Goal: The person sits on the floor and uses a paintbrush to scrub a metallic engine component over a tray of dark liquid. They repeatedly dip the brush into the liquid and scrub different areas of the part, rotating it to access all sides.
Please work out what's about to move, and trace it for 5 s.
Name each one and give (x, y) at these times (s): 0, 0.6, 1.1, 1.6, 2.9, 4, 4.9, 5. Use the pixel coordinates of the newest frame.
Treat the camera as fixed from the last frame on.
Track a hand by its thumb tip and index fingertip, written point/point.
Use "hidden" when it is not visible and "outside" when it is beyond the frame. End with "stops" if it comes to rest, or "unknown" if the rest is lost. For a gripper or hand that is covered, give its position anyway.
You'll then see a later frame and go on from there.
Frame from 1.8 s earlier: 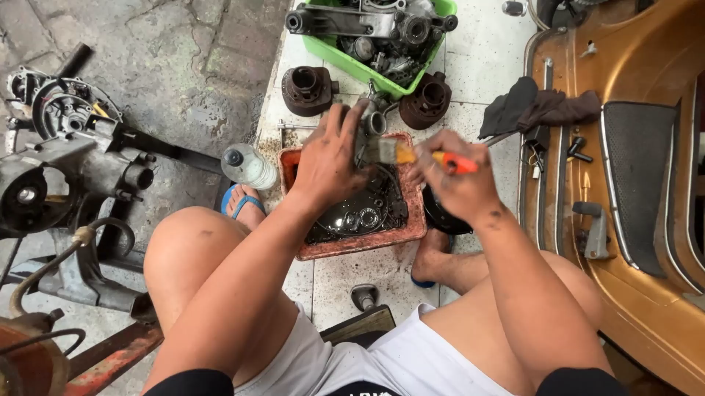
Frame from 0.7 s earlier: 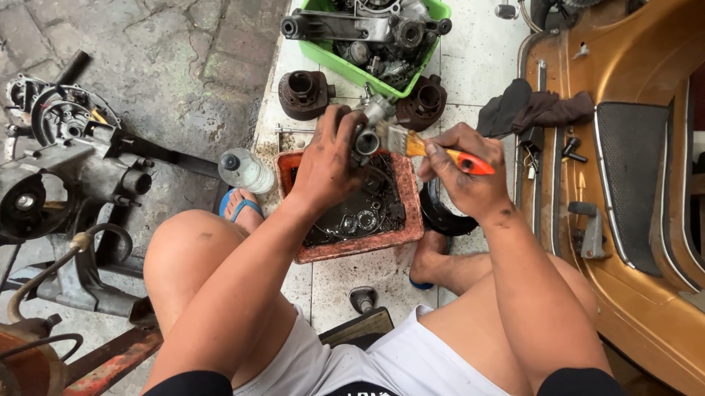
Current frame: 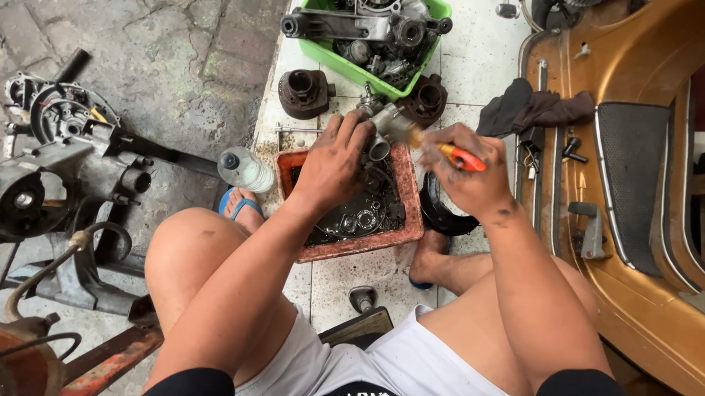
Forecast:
paintbrush with yellow and orange handle: (427, 142) (433, 136) (435, 145) (447, 132) (434, 139) (415, 170) stops
left hand: (359, 172)/(368, 133) (357, 170)/(364, 131) (364, 171)/(363, 134) (360, 165)/(355, 131) (366, 177)/(372, 136) (369, 181)/(371, 134) stops
right hand: (423, 151)/(424, 148) (435, 135)/(436, 141) (434, 141)/(435, 146) (455, 128)/(454, 135) (441, 138)/(436, 145) (413, 169)/(415, 170) (402, 171)/(404, 174) (411, 174)/(416, 173)

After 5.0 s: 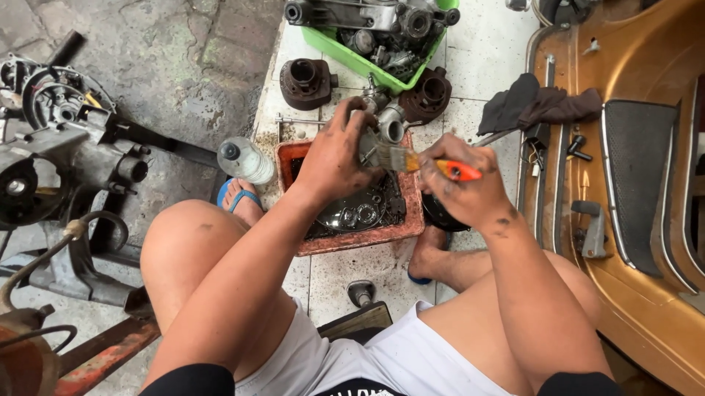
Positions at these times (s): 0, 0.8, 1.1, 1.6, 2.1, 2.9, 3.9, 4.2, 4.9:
silver metal carburetor: (382, 133) (331, 153) (332, 140) (374, 137) (372, 106) (371, 109) (367, 108) (366, 108) (386, 102)
paintbrush with yellow and orange handle: (419, 163) (362, 179) (366, 162) (441, 147) (422, 145) (409, 159) (431, 135) (417, 154) (464, 120)
left hand: (378, 174)/(371, 131) (341, 164)/(321, 157) (328, 154)/(322, 150) (368, 124)/(360, 140) (378, 93)/(350, 111) (363, 91)/(354, 101) (347, 82)/(361, 108) (340, 69)/(350, 112) (390, 94)/(378, 78)
right hand: (420, 168)/(424, 167) (372, 192)/(363, 178) (365, 170)/(366, 168) (445, 144)/(439, 145) (417, 145)/(419, 145) (407, 163)/(409, 166) (440, 142)/(437, 142) (424, 158)/(421, 161) (477, 125)/(471, 126)

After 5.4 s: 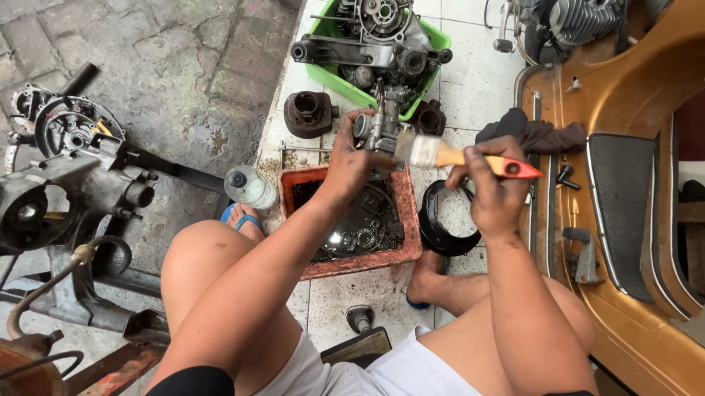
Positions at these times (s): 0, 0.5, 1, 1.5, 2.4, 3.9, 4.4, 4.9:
silver metal carburetor: (380, 130) (386, 137) (387, 142) (390, 142) (394, 141) (390, 134) (376, 129) (364, 120)
paintbrush with yellow and orange handle: (455, 157) (448, 150) (446, 150) (453, 139) (467, 132) (443, 158) (437, 169) (436, 174)
left hand: (389, 164)/(373, 115) (389, 177)/(385, 122) (389, 184)/(390, 130) (384, 180)/(386, 129) (389, 182)/(391, 130) (386, 171)/(380, 118) (375, 157)/(365, 126) (359, 150)/(347, 121)
right hand: (471, 151)/(471, 151) (462, 151)/(455, 147) (463, 150)/(456, 148) (463, 146)/(457, 136) (478, 143)/(473, 130) (454, 157)/(451, 158) (447, 167)/(445, 169) (450, 170)/(443, 174)

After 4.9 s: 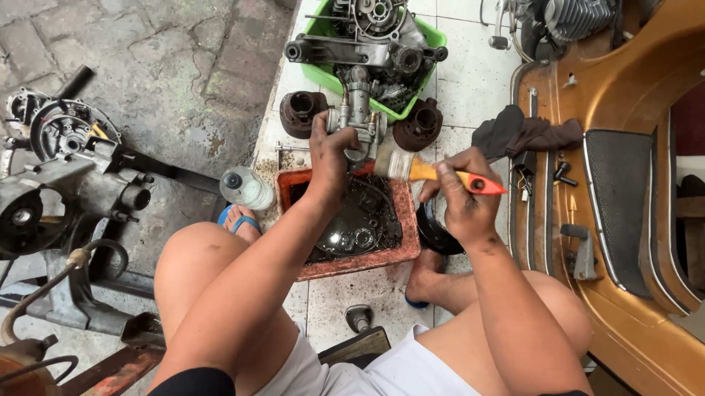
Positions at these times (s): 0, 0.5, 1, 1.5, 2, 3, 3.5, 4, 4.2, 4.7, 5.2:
silver metal carburetor: (357, 119) (356, 116) (356, 116) (364, 127) (369, 127) (376, 132) (381, 135) (379, 130) (382, 132) (375, 129) (374, 128)
paintbrush with yellow and orange handle: (430, 172) (419, 165) (435, 165) (430, 152) (445, 151) (458, 143) (440, 154) (445, 160) (430, 163) stops
left hand: (352, 149)/(340, 119) (352, 144)/(336, 115) (354, 144)/(341, 117) (358, 153)/(351, 122) (363, 153)/(358, 120) (359, 119)/(384, 126) (387, 154)/(372, 129) (381, 176)/(349, 136) (392, 175)/(369, 135) (380, 169)/(354, 121) (368, 174)/(355, 114)
right hand: (444, 167)/(437, 171) (426, 164)/(422, 165) (450, 159)/(440, 161) (440, 153)/(434, 152) (455, 148)/(450, 150) (474, 141)/(467, 139) (450, 154)/(445, 150) (457, 157)/(450, 162) (431, 162)/(429, 165) (437, 156)/(434, 163) (445, 160)/(434, 161)

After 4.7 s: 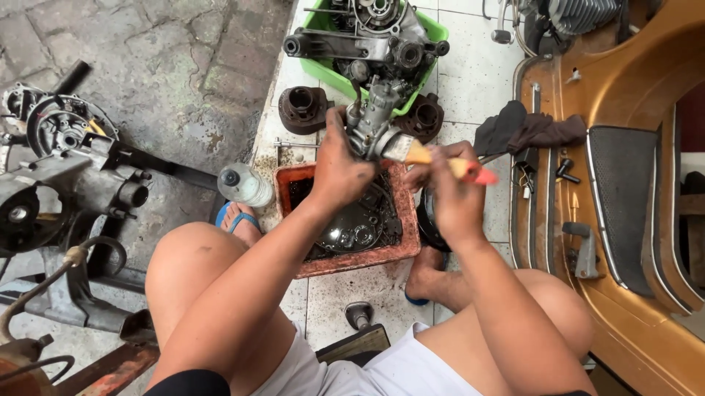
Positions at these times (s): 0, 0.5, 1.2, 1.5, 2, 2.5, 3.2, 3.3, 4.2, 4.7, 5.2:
silver metal carburetor: (373, 123) (372, 122) (374, 120) (373, 119) (377, 129) (386, 133) (387, 137) stops
paintbrush with yellow and orange handle: (427, 157) (431, 158) (420, 164) (453, 150) (444, 146) (452, 140) (439, 151) (421, 166) (427, 167) (425, 170) (464, 144)
left hand: (379, 164)/(353, 115) (367, 170)/(353, 108) (385, 163)/(359, 119) (376, 166)/(353, 123) (362, 173)/(358, 126) (361, 179)/(362, 129) (358, 171)/(367, 125) (357, 171)/(370, 124) (355, 167)/(383, 131) (359, 175)/(384, 133) (361, 170)/(370, 130)
right hand: (437, 151)/(434, 158) (446, 156)/(434, 156) (412, 163)/(415, 162) (454, 155)/(452, 151) (444, 153)/(443, 149) (454, 147)/(453, 145) (437, 155)/(437, 155) (417, 168)/(416, 166) (418, 174)/(416, 169) (418, 173)/(416, 171) (461, 143)/(460, 141)

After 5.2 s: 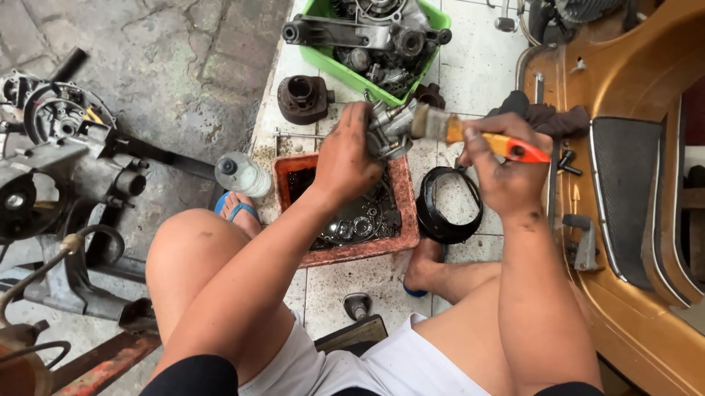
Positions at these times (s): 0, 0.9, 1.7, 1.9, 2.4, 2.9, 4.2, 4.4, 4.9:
silver metal carburetor: (391, 129) (390, 124) (390, 121) (385, 119) (380, 121) (387, 126) (372, 112) (371, 112) (356, 105)
paintbrush with yellow and orange handle: (467, 134) (472, 121) (474, 116) (455, 120) (460, 122) (445, 136) (427, 151) (424, 158) (420, 159)
left hand: (362, 161)/(372, 120) (389, 172)/(374, 127) (371, 159)/(383, 118) (369, 153)/(388, 126) (367, 102)/(383, 118) (383, 113)/(386, 121) (375, 104)/(365, 94) (368, 104)/(357, 94) (351, 92)/(346, 91)
right hand: (463, 133)/(463, 131) (476, 121)/(473, 124) (474, 122)/(472, 118) (452, 127)/(451, 122) (473, 120)/(465, 114) (448, 132)/(448, 134) (432, 145)/(431, 145) (426, 154)/(425, 154) (415, 156)/(418, 157)

